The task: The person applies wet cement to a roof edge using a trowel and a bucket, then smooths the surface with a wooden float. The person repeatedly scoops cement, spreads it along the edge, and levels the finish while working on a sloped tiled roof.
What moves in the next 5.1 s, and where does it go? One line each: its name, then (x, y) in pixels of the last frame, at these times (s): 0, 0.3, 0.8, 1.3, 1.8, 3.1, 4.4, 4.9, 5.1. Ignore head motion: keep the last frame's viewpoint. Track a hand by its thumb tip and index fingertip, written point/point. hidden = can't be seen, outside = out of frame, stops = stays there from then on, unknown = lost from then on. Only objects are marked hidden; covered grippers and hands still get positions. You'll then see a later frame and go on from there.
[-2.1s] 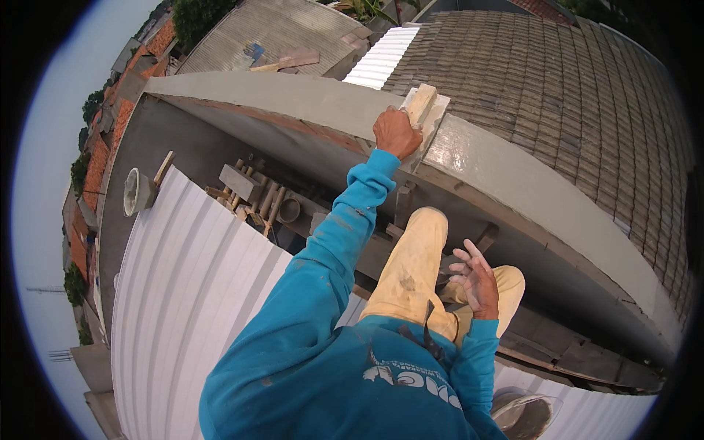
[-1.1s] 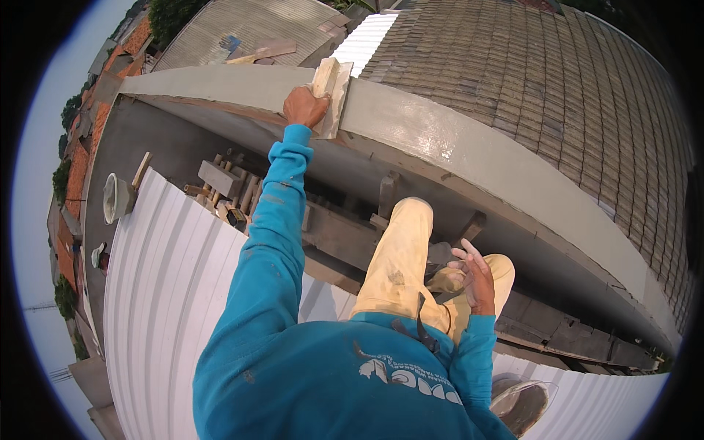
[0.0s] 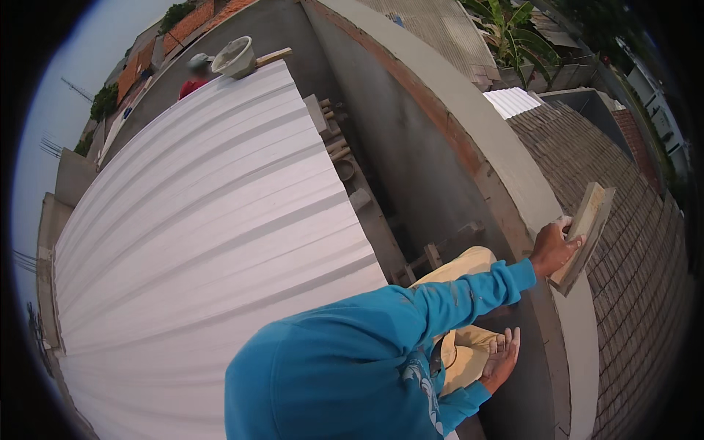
wooden plastering float: (584, 236) (486, 156) (520, 186) (550, 243) (550, 268) (576, 360) (563, 353) (562, 355) (560, 362)
left hand: (582, 239)/(577, 227) (476, 151)/(486, 149) (503, 184)/(517, 186) (527, 258)/(534, 247) (525, 248)/(533, 253) (502, 275)/(511, 282) (500, 271)/(507, 276) (500, 269)/(506, 274) unknown
right hand: (517, 340)/(517, 330) (524, 360)/(527, 348) (517, 319)/(514, 303) (548, 299)/(532, 272) (547, 313)/(544, 291) (554, 391)/(565, 369) (548, 377)/(557, 356) (547, 377)/(557, 357) (546, 382)/(557, 361)

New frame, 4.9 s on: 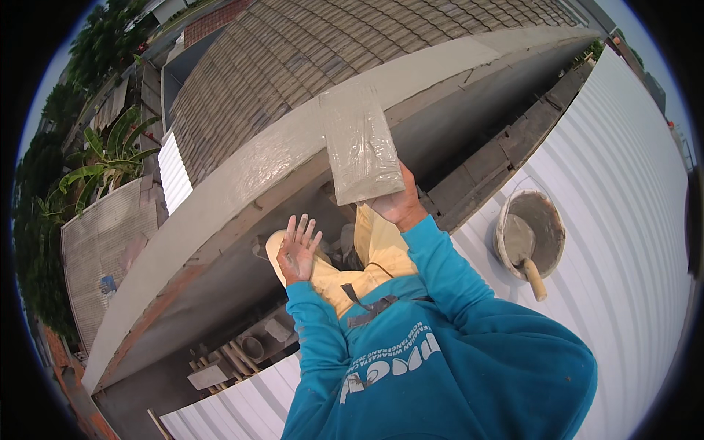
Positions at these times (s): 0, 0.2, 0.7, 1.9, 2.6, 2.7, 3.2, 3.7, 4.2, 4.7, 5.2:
wooden plastering float: (361, 144) (371, 142) (327, 165) (434, 137) (346, 177) (345, 173) (355, 154) (350, 156) (300, 233) (307, 234) (309, 233)
right hand: (391, 154)/(364, 151) (398, 153)/(370, 148) (351, 173)/(325, 175) (427, 161)/(425, 134) (342, 198)/(333, 183) (342, 193)/(334, 179) (347, 171)/(340, 160) (345, 174)/(337, 162) (321, 236)/(298, 239) (464, 212)/(461, 213) (526, 265)/(537, 259)

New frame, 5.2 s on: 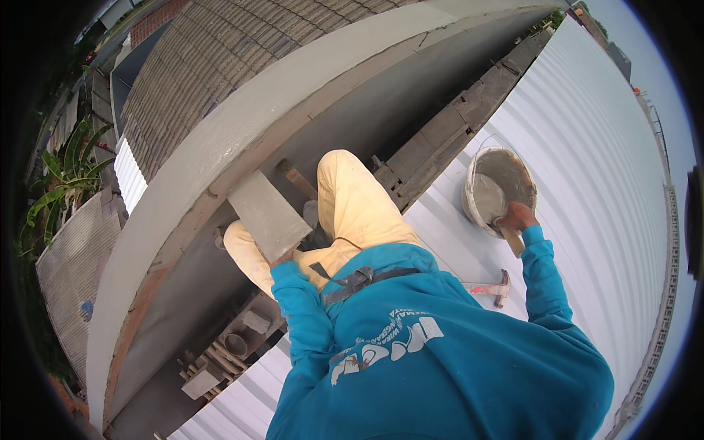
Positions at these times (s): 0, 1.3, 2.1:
wooden plastering float: (268, 216) (495, 197) (481, 177)
steel trowel with wooden handle: (496, 212) (508, 201) (537, 206)
left hand: (258, 222)/(260, 205) (494, 218)/(498, 193) (479, 181)/(479, 170)
right hand: (499, 223)/(509, 216) (493, 243)/(507, 235) (526, 242)/(521, 233)

